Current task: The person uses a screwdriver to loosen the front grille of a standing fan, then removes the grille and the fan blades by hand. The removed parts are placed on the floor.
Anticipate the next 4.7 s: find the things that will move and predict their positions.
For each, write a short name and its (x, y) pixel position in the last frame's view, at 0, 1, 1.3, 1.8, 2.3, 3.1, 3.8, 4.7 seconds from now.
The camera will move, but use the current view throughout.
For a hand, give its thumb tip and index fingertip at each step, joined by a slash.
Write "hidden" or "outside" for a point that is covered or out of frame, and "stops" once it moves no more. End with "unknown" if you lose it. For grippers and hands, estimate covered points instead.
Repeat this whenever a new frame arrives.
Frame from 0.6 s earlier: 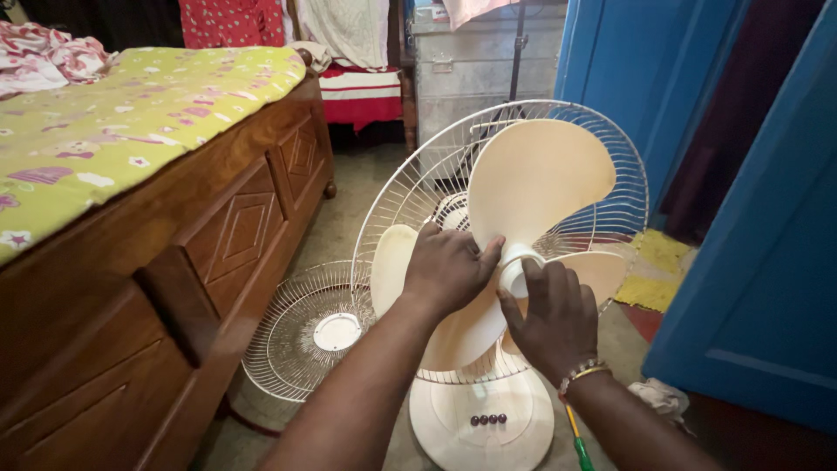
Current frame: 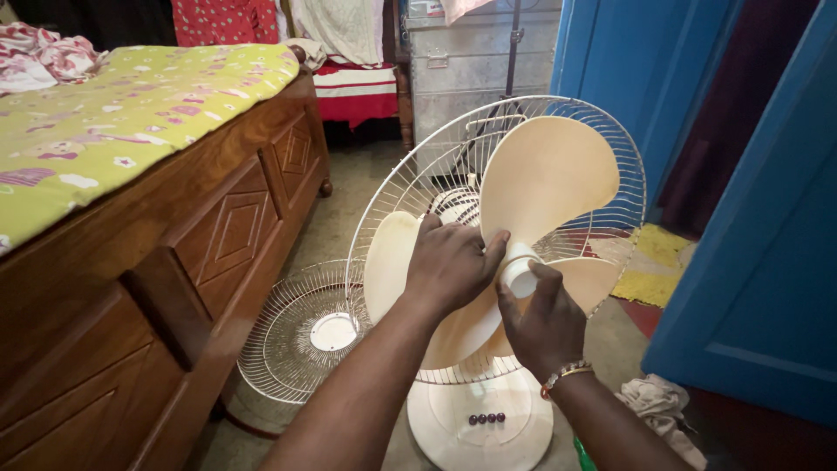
white round blade locking cap: (522, 275) (527, 269) (531, 270) (529, 272) (517, 274) (534, 272) (534, 271) (540, 275)
white fan body with rear wire grille: (487, 253) (490, 248) (493, 247) (497, 252) (504, 247) (515, 247) (521, 247) (524, 249)
left hand: (506, 234)/(482, 264) (507, 240)/(485, 269) (511, 235)/(490, 261) (504, 259)/(485, 282) (478, 256)/(449, 287) (501, 264)/(482, 286) (451, 257)/(431, 259) (456, 266)/(435, 267)
right hand: (500, 288)/(536, 266) (506, 283)/(535, 256) (512, 279)/(544, 260) (537, 259)/(559, 284) (515, 296)/(536, 255) (517, 288)/(551, 279) (530, 313)/(550, 260) (527, 340)/(554, 270)

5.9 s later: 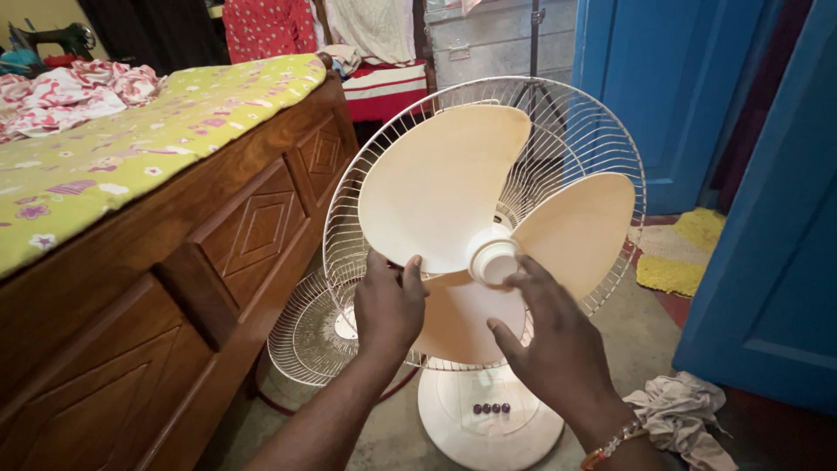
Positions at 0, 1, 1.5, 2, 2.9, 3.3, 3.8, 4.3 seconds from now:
right hand: (495, 327)/(512, 277) (486, 335)/(499, 282) (466, 347)/(482, 310) (450, 360)/(465, 306) (472, 343)/(501, 289) (453, 367)/(464, 296) (486, 332)/(511, 261) (477, 348)/(495, 284)

